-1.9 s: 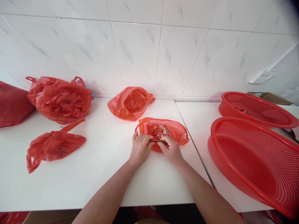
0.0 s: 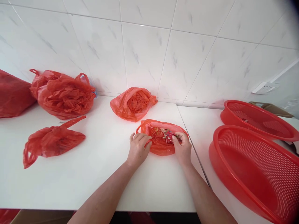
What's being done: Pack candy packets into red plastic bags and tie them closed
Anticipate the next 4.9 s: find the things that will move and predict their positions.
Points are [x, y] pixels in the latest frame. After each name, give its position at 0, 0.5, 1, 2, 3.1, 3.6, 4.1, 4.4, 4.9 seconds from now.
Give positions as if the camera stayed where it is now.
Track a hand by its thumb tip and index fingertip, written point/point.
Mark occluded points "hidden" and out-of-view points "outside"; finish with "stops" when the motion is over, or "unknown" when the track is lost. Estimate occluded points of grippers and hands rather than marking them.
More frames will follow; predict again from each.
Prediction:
red plastic bag with assorted candy: [163, 137] [162, 137] [164, 140] [153, 138] [157, 149] [157, 155] [157, 152] stops
left hand: [148, 141]/[151, 139] [144, 136]/[135, 124] [132, 119]/[130, 121] [128, 140]/[119, 116] [146, 127]/[147, 131] [157, 133]/[156, 133] [153, 129]/[157, 135] [152, 129]/[153, 127] [153, 131]/[151, 132]
right hand: [174, 136]/[175, 133] [182, 137]/[188, 134] [199, 119]/[197, 121] [195, 126]/[193, 118] [169, 124]/[161, 132] [155, 132]/[155, 134] [159, 130]/[155, 129] [161, 130]/[155, 132] [159, 133]/[158, 133]

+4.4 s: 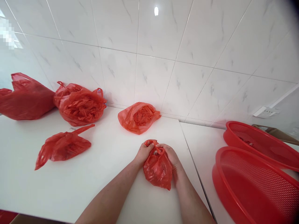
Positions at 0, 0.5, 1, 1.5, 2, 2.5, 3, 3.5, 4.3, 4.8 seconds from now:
red plastic bag with assorted candy: [157, 168] [157, 166] [157, 167] [154, 152] [156, 153] [157, 153] [90, 136] [83, 134] stops
left hand: [155, 143]/[156, 141] [156, 146]/[154, 146] [154, 144]/[155, 144] [137, 135]/[139, 137] [137, 140]/[136, 133] [150, 152]/[154, 145] [98, 142]/[91, 134] [128, 143]/[131, 136] [141, 135]/[141, 128] [140, 133]/[137, 122]
right hand: [163, 145]/[158, 146] [161, 148]/[160, 148] [167, 145]/[165, 141] [184, 141]/[183, 143] [176, 142]/[175, 143] [165, 145]/[164, 145] [165, 145]/[163, 145] [162, 145]/[160, 144] [146, 120]/[147, 113] [148, 118]/[148, 118]

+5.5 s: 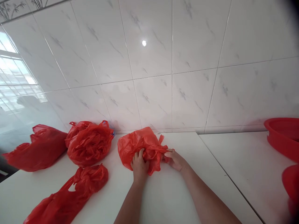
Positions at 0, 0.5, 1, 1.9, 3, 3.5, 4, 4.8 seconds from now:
red bag stuffed with spare bags: [139, 149] [138, 145] [139, 141] [141, 144] stops
thin red plastic bag: [161, 154] [189, 150] [207, 160] [189, 173] [194, 194] [201, 212] [194, 212] [188, 215]
left hand: [146, 159]/[144, 149] [138, 153]/[136, 145] [148, 150]/[137, 140] [169, 196]/[171, 193] [176, 206]/[175, 203] [152, 203]/[146, 187] [181, 196]/[180, 184] outside/[186, 214]
right hand: [165, 154]/[164, 156] [210, 151]/[212, 155] [212, 171]/[213, 177] [240, 171]/[230, 172] [182, 190]/[180, 190] unknown

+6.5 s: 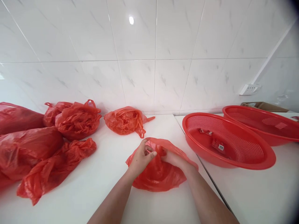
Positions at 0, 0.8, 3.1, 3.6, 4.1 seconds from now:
thin red plastic bag: [159, 167] [154, 158] [154, 154] [153, 157] [151, 151]
left hand: [155, 152]/[151, 140] [149, 152]/[149, 144] [134, 147]/[137, 142] [132, 146]/[133, 142] [127, 143]/[128, 141]
right hand: [159, 159]/[159, 159] [171, 135]/[168, 138] [218, 160]/[227, 162] unknown

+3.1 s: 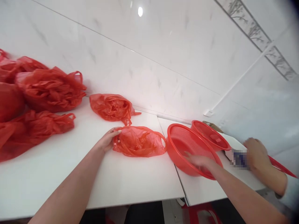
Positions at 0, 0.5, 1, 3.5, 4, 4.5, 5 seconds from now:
thin red plastic bag: [139, 141] [138, 144] [136, 138] [137, 138] [138, 139] [137, 140] [133, 140]
small bunch of red candy packets: hidden hidden hidden hidden hidden [187, 142] [139, 136]
left hand: [123, 131]/[125, 128] [120, 130]/[120, 128] [116, 127]/[116, 126] [119, 129]/[120, 127] stops

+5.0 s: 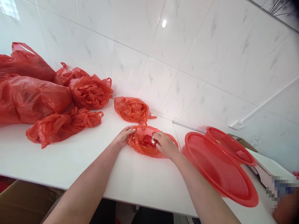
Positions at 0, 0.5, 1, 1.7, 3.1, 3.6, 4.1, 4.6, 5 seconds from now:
thin red plastic bag: [149, 142] [151, 142] [154, 142] [153, 140] [154, 139] [155, 140] [156, 148] [155, 151] [151, 155]
left hand: [137, 130]/[137, 127] [137, 130]/[136, 127] [141, 137]/[139, 127] [134, 130]/[131, 127] [139, 128]/[139, 124] [148, 137]/[142, 123] [142, 130]/[141, 131] [142, 130]/[144, 132] [147, 134]/[142, 139]
right hand: [160, 143]/[152, 143] [171, 146]/[174, 138] [173, 143]/[171, 146] [180, 143]/[178, 149] unknown

